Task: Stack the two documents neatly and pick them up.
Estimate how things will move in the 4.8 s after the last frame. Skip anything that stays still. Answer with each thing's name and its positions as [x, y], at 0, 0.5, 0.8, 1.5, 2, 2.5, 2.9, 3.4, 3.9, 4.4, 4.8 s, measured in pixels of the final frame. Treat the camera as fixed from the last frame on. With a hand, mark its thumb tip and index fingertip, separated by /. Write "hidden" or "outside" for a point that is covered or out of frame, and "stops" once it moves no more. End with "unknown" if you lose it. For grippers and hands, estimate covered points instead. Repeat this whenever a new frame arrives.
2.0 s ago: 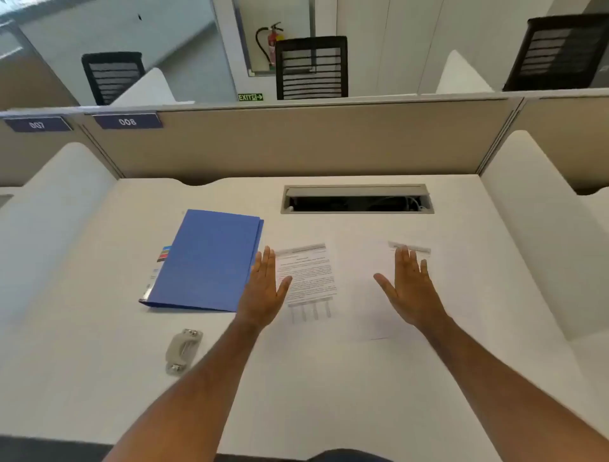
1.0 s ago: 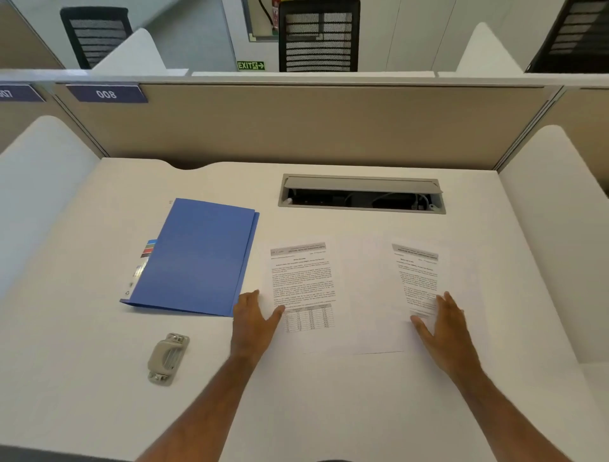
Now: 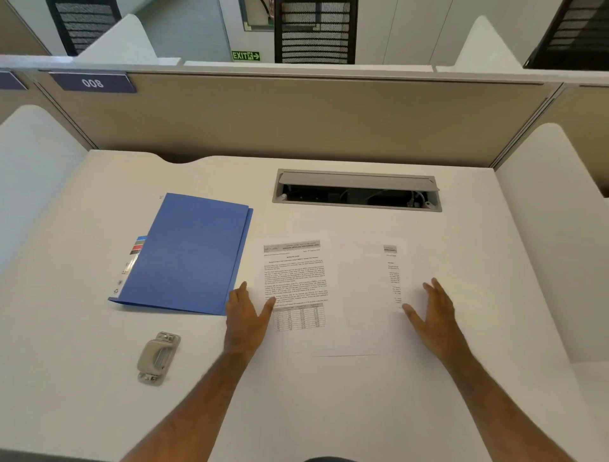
printed document with table: [296, 286] [310, 288] [312, 290] [329, 296] [331, 295] [330, 294] [325, 304] [330, 309] [334, 271] [347, 287] [345, 287]
second printed document: [393, 288] [385, 289] [378, 291] hidden hidden hidden hidden hidden hidden hidden hidden
left hand: [274, 299]/[246, 285] [291, 300]/[271, 287] [290, 310]/[270, 294] [307, 312]/[292, 295] [308, 299]/[300, 303] [312, 291]/[316, 294] [308, 301]/[302, 290] [303, 310]/[302, 294] [301, 278]/[297, 258] [313, 286]/[314, 265] [317, 295]/[315, 273]
right hand: [406, 308]/[426, 286] [387, 315]/[410, 292] [387, 312]/[405, 291] [350, 325]/[368, 298] [351, 327]/[369, 300] [351, 328]/[370, 298] [353, 332]/[371, 299] [353, 310]/[354, 295] [363, 280]/[373, 260] [366, 291]/[373, 273] [361, 298]/[368, 287]

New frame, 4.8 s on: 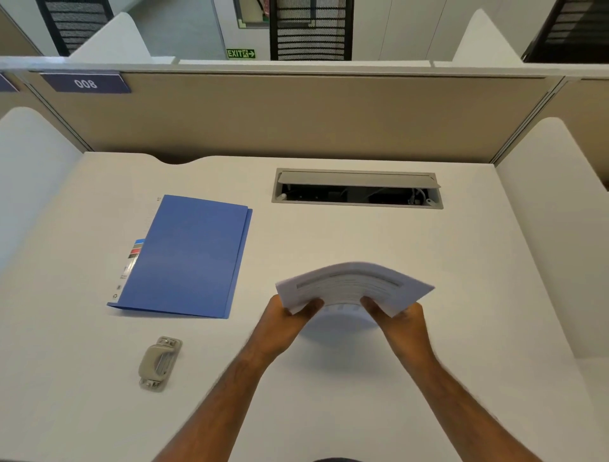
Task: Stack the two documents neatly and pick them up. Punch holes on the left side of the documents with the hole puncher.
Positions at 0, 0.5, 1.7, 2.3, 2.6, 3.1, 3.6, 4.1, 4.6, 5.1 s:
printed document with table: [348, 289] [346, 294] [338, 324] [336, 332] [334, 333] [339, 336] [340, 334] [336, 315] [333, 299] [326, 297]
grey hole puncher: [160, 363] [160, 363] [160, 363] [158, 358] [159, 365] [210, 363] [255, 338] [275, 309] [281, 294] [283, 293]
left hand: [321, 297]/[317, 274] [321, 301]/[318, 278] [283, 307]/[274, 292] [171, 346]/[152, 342] [160, 354]/[166, 364] [208, 355]/[211, 347] [254, 331]/[252, 320] [276, 303]/[271, 295] [282, 288]/[279, 281] [286, 288]/[280, 280]
right hand: [365, 299]/[372, 288] [363, 302]/[369, 289] [363, 324]/[364, 313] [361, 333]/[360, 321] [357, 335]/[358, 322] [362, 337]/[363, 326] [365, 335]/[365, 324] [360, 316]/[359, 306] [355, 302]/[356, 292] [348, 299]/[348, 289]

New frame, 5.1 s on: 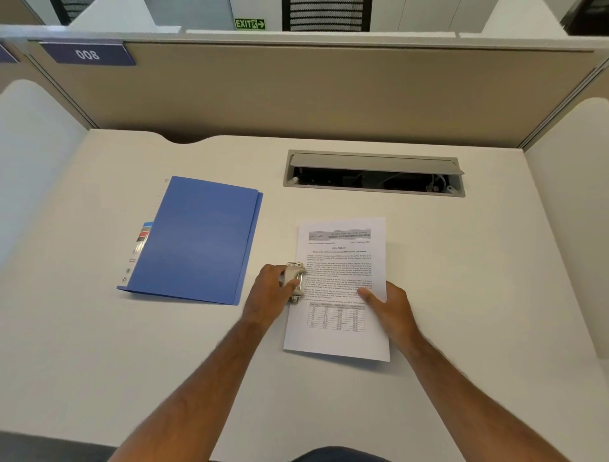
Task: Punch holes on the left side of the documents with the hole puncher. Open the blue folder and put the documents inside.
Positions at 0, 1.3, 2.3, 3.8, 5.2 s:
printed document with table: [339, 287] [338, 287] [338, 287] [359, 304] [358, 313]
grey hole puncher: [294, 282] [295, 272] [296, 267] [281, 316] [155, 374]
left hand: [298, 277]/[291, 268] [285, 244]/[289, 247] [284, 246]/[289, 246] [283, 297]/[276, 286] [193, 320]/[184, 303]
right hand: [361, 290]/[361, 280] [360, 289]/[361, 281] [360, 288]/[361, 281] [383, 308]/[384, 296] [380, 315]/[381, 303]

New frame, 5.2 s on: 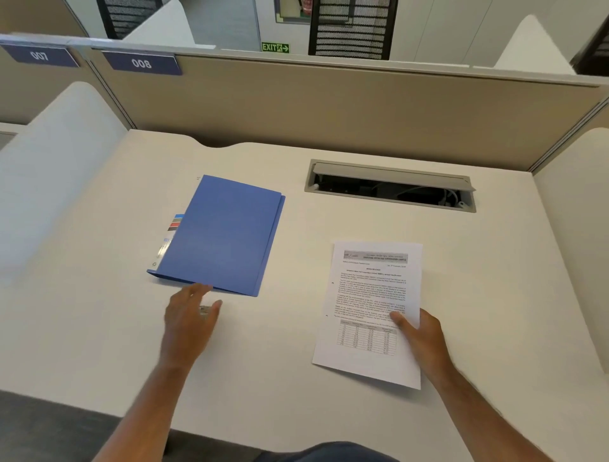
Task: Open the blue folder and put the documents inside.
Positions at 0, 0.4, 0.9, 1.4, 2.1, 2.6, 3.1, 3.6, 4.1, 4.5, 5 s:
printed document with table: [371, 311] [376, 313] [381, 310] [394, 294] [399, 294] [417, 270] [401, 283] [373, 298] [374, 302] stops
blue ring folder: [223, 235] [224, 234] [250, 243] [297, 265] [319, 282] [332, 279] [280, 276] [291, 282] [292, 282] [292, 277] [292, 277]
left hand: [216, 305]/[209, 289] [264, 293]/[251, 269] [290, 305]/[280, 278] [339, 334]/[339, 307] [357, 351]/[363, 320] [294, 332]/[289, 297] [238, 302]/[246, 297] [241, 305]/[255, 301] [265, 338]/[268, 365] [307, 299]/[302, 290] [313, 293]/[313, 290]
right hand: [393, 314]/[393, 304] [398, 317]/[399, 307] [404, 313]/[406, 305] [418, 304]/[417, 297] [422, 303]/[421, 297] [432, 287]/[431, 272] [417, 297]/[416, 286] [396, 306]/[396, 298] stops

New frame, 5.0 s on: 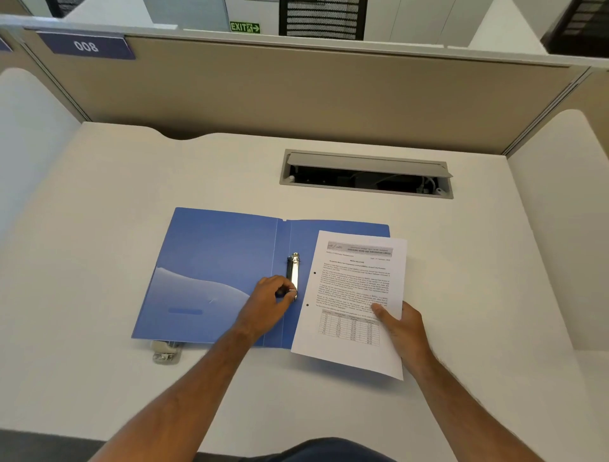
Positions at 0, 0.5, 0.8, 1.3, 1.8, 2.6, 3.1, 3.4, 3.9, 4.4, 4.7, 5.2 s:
printed document with table: [352, 299] [351, 299] [351, 300] [351, 300] [354, 293] [339, 276] [339, 273] [338, 271] [337, 268] [339, 271] stops
left hand: [292, 292]/[292, 289] [293, 291]/[295, 291] [295, 292]/[296, 291] [298, 292]/[298, 291] [286, 292]/[285, 283] [291, 293]/[292, 283] [297, 298]/[296, 276] [302, 294]/[294, 259] [305, 293]/[295, 258] [309, 292]/[294, 254] [311, 293]/[298, 255] [309, 292]/[301, 255]
right hand: [375, 305]/[376, 296] [375, 305]/[376, 295] [374, 305]/[375, 296] [374, 305]/[375, 297] [376, 299]/[377, 292] [363, 278]/[366, 270] [363, 274]/[367, 264] stops

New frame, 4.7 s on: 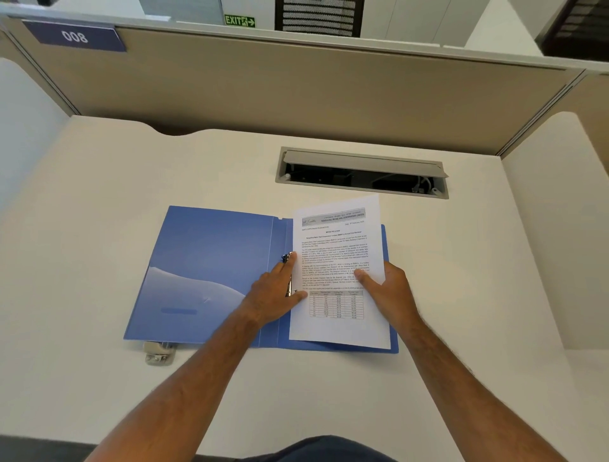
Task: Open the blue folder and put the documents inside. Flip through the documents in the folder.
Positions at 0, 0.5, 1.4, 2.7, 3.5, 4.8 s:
printed document with table: [338, 271] [339, 273] [336, 280] [334, 279] [334, 279] [352, 285]
blue ring folder: [265, 274] [265, 274] [265, 274] [265, 274] [265, 274] [283, 289]
left hand: [307, 293]/[294, 254] [305, 292]/[297, 255] [281, 293]/[271, 250] [286, 296]/[283, 252] [289, 293]/[287, 251] [182, 273]/[168, 257]
right hand: [358, 268]/[361, 261] [360, 269]/[363, 262] [365, 284]/[379, 278] [297, 292]/[302, 254] [295, 288]/[300, 252] [341, 323]/[358, 301]

